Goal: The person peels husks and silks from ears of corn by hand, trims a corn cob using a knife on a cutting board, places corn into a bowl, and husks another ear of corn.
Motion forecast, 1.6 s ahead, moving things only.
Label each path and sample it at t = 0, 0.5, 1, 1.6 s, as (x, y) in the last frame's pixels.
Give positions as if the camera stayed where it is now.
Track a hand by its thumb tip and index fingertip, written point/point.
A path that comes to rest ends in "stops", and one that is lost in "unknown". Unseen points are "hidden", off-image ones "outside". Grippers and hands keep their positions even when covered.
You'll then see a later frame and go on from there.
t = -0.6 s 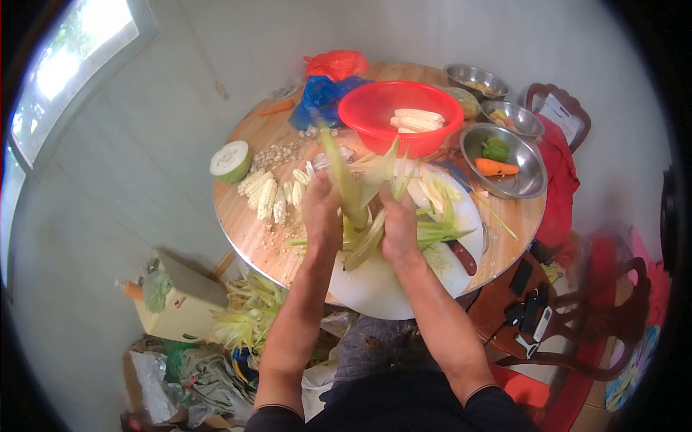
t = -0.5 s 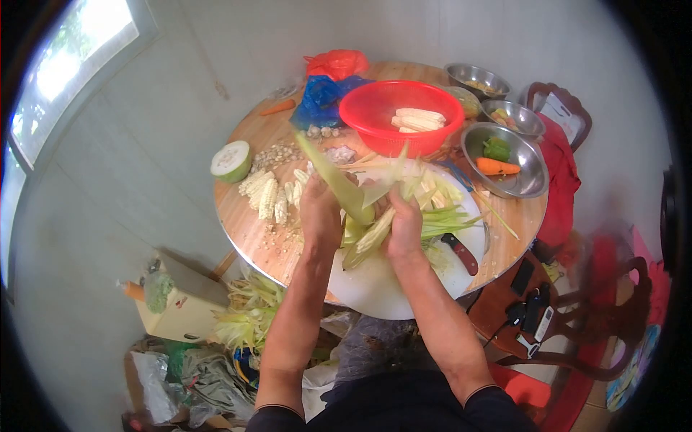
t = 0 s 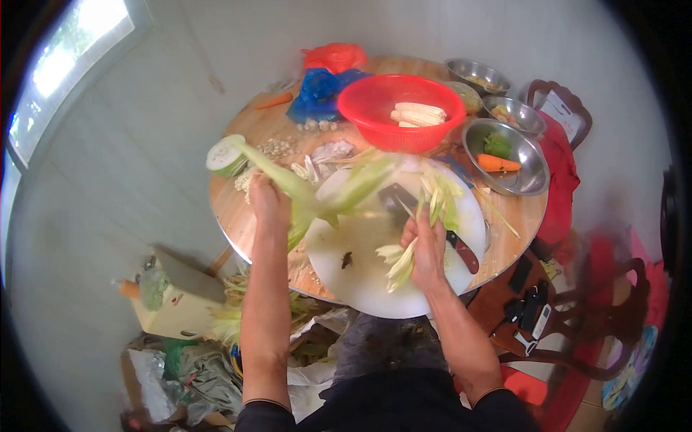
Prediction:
ear of corn in green husk: (288, 184) (341, 184) (336, 177) (360, 186)
bunch of corn husk leaves: (407, 259) (373, 161) (398, 171) (411, 167)
left hand: (274, 169)/(280, 162) (339, 173)/(341, 163) (333, 168)/(337, 162) (352, 165)/(359, 161)
right hand: (418, 208)/(412, 216) (340, 173)/(348, 156) (368, 173)/(369, 169) (380, 165)/(378, 166)

